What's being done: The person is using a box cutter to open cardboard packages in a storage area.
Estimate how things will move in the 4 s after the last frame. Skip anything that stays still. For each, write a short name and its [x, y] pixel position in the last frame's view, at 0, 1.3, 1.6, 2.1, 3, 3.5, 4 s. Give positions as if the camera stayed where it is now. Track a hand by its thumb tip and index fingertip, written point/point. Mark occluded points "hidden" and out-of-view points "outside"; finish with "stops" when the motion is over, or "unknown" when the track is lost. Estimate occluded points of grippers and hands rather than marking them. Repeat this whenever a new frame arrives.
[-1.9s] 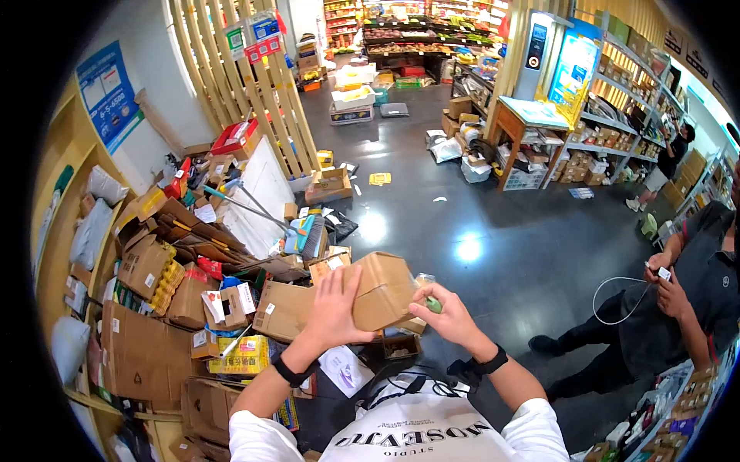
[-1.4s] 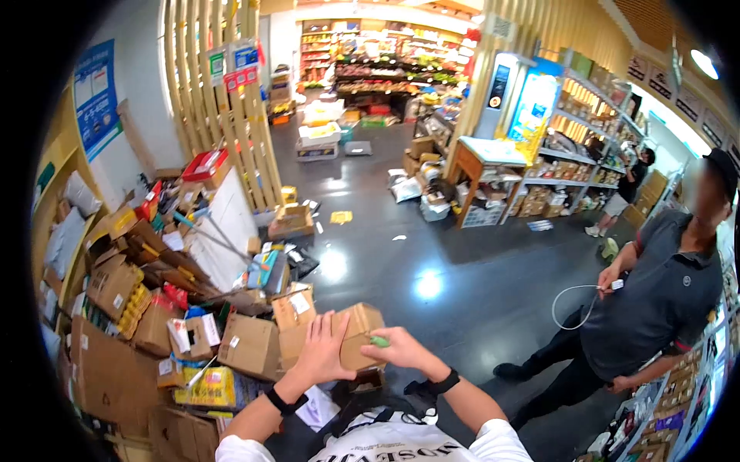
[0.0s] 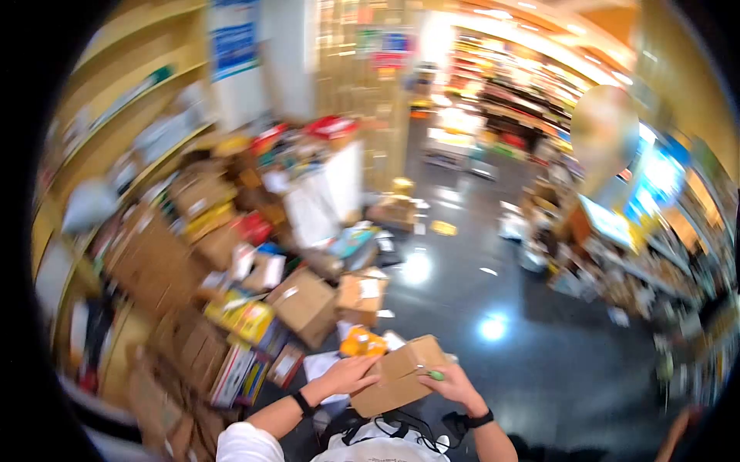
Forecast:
small brown cardboard box: [399, 377] outside outside outside outside outside outside
green box cutter: [435, 374] outside outside outside [359, 456] hidden hidden
left hand: [376, 373]/[376, 351] outside outside outside outside outside outside
right hand: [419, 378]/[418, 371] outside outside outside outside [343, 219]/[344, 228] [349, 379]/[345, 375]

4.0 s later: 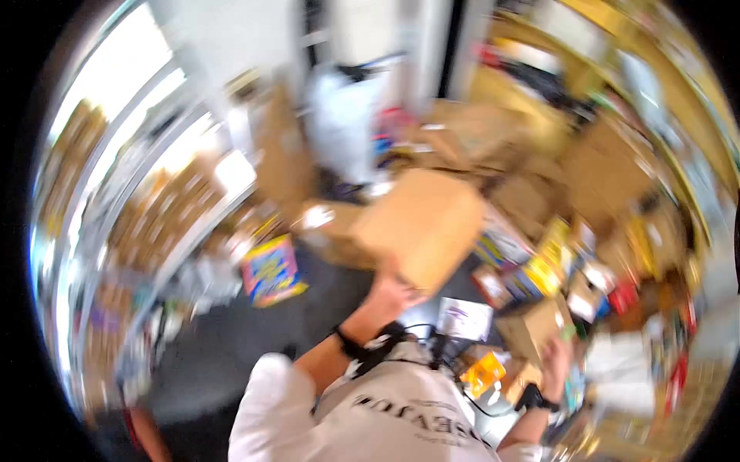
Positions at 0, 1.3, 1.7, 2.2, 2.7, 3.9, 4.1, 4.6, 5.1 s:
small brown cardboard box: [420, 229] [582, 283] [594, 348] [599, 427] [618, 406] [616, 395] stops
green box cutter: hidden [596, 371] [602, 413] outside [577, 440] [577, 421] [576, 420] [572, 421] [566, 412]
left hand: [393, 253]/[418, 259] [557, 252]/[560, 287] [570, 323]/[567, 350] [576, 421]/[573, 425] [596, 403]/[592, 406] [600, 381]/[597, 392] [602, 377]/[598, 390] [602, 378]/[596, 388] [602, 371]/[596, 382]
right hand: [556, 334]/[560, 332] [593, 375]/[588, 366] [599, 415]/[598, 409] outside [571, 443]/[577, 443] [571, 420]/[576, 426] [569, 418]/[574, 424] [564, 419]/[571, 425] [557, 413]/[560, 417]

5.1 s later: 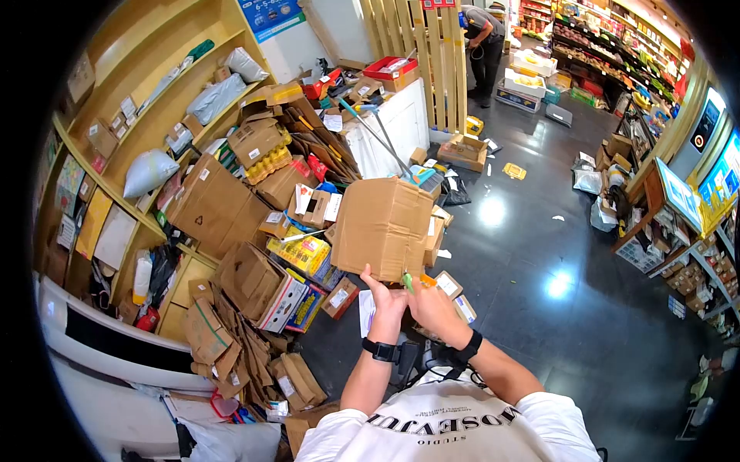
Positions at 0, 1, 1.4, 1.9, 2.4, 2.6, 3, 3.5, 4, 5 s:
small brown cardboard box: [382, 229] [354, 234] [414, 237] [526, 233] [574, 252] [570, 250] [554, 238] [570, 262] [554, 287] [540, 309]
green box cutter: [408, 281] [384, 290] [438, 297] [557, 303] [629, 280] [613, 288] [592, 278] [583, 292] [574, 306] [569, 294]
left hand: [362, 262]/[383, 252] [345, 268]/[368, 258] [392, 271]/[417, 264] [515, 272]/[524, 268] [556, 279]/[560, 276] [552, 277]/[558, 275] [543, 283]/[541, 273] [531, 283]/[525, 277] [544, 300]/[539, 263] [528, 300]/[518, 297]
right hand: [410, 292]/[416, 282] [384, 300]/[391, 288] [441, 302]/[442, 296] [559, 308]/[557, 304] [627, 279]/[625, 278] [607, 279]/[609, 279] [583, 273]/[584, 269] [593, 285]/[594, 281] [566, 306]/[573, 295] [565, 302]/[577, 287]

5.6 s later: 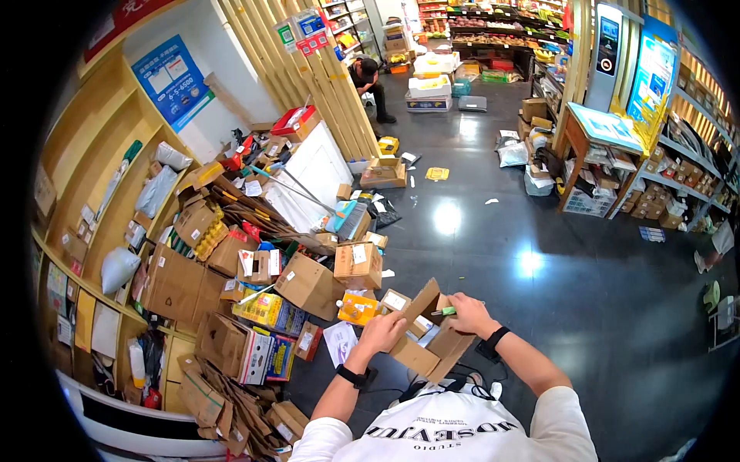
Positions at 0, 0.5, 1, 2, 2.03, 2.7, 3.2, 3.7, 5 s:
small brown cardboard box: [430, 331] [420, 312] [431, 313] [428, 274] [432, 274] [431, 301] [431, 310] [423, 371] [196, 414]
green box cutter: [447, 311] [468, 297] [478, 302] [515, 290] [517, 290] [530, 317] [525, 340] [510, 381] [249, 386]
left hand: [406, 319]/[405, 313] [393, 304]/[373, 283] [393, 325]/[396, 324] [352, 302]/[357, 289] [352, 303]/[358, 291] [371, 308]/[367, 292] [374, 304]/[365, 293] [370, 404]/[368, 394] [208, 441]/[209, 441]
right hand: [450, 318]/[453, 292] [458, 302]/[460, 302] [468, 303]/[469, 296] [501, 286]/[493, 285] [502, 284]/[494, 281] [504, 322]/[503, 317] [498, 335]/[503, 331] [479, 382]/[478, 375] [247, 392]/[248, 393]

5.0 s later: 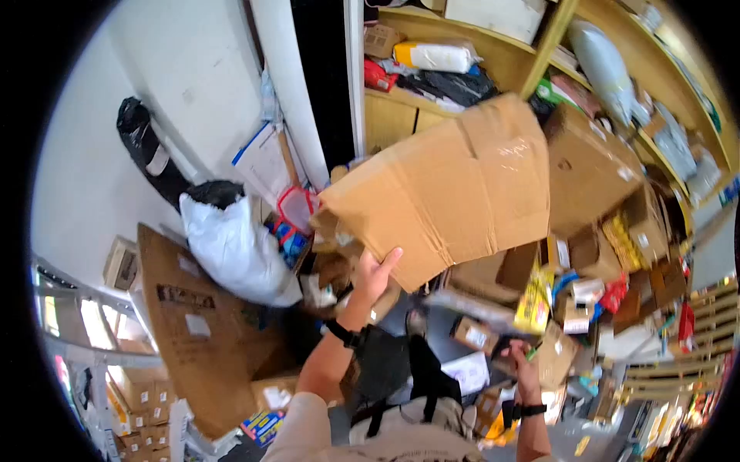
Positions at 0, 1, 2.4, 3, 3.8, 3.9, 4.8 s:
small brown cardboard box: [445, 191] [430, 162] [462, 294] stops
green box cutter: [531, 353] [538, 255] [553, 131] [631, 450] hidden hidden hidden
large brown cardboard box: [495, 273] [495, 273] [485, 134] [492, 261] [555, 433] [556, 439] outside
left hand: [399, 251]/[394, 238] [432, 188]/[423, 163] [404, 184]/[401, 186] [507, 325]/[521, 321] outside unknown
right hand: [517, 341]/[513, 337] [526, 249]/[524, 252] [537, 124]/[531, 126] [628, 449]/[621, 447] unknown

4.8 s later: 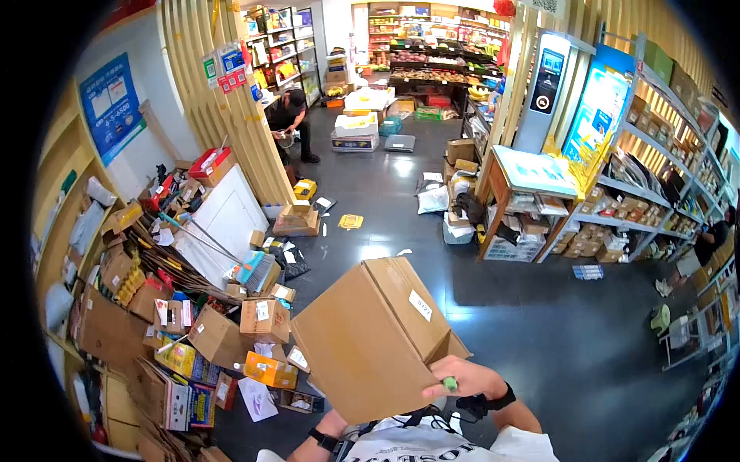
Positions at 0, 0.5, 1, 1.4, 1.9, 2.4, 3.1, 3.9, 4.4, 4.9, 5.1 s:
green box cutter: [450, 383] [518, 353] [478, 321] [497, 311] [518, 299] [537, 288] [424, 367] [324, 326] [290, 371] [270, 407] [301, 410]
large brown cardboard box: [372, 341] [439, 283] [407, 294] [392, 342] [452, 311] [442, 336] [345, 399] [264, 374] [236, 369] [230, 402] [235, 400]
left hand: [370, 387]/[377, 378] [389, 338]/[386, 325] [341, 344]/[328, 331] [367, 400]/[365, 394] [417, 353]/[416, 346] [439, 382]/[428, 378] [334, 437]/[328, 430] [272, 408]/[268, 399] [243, 421]/[239, 408] [243, 454]/[236, 440] [240, 452]/[247, 447]
right hand: [428, 392]/[445, 381] [503, 350]/[501, 341] [467, 329]/[463, 317] [467, 313]/[463, 303] [510, 281]/[504, 270] [527, 299]/[524, 290] [415, 377]/[409, 365] [309, 339]/[305, 336] [274, 375]/[273, 366] [252, 409]/[255, 400] [280, 416]/[284, 409]

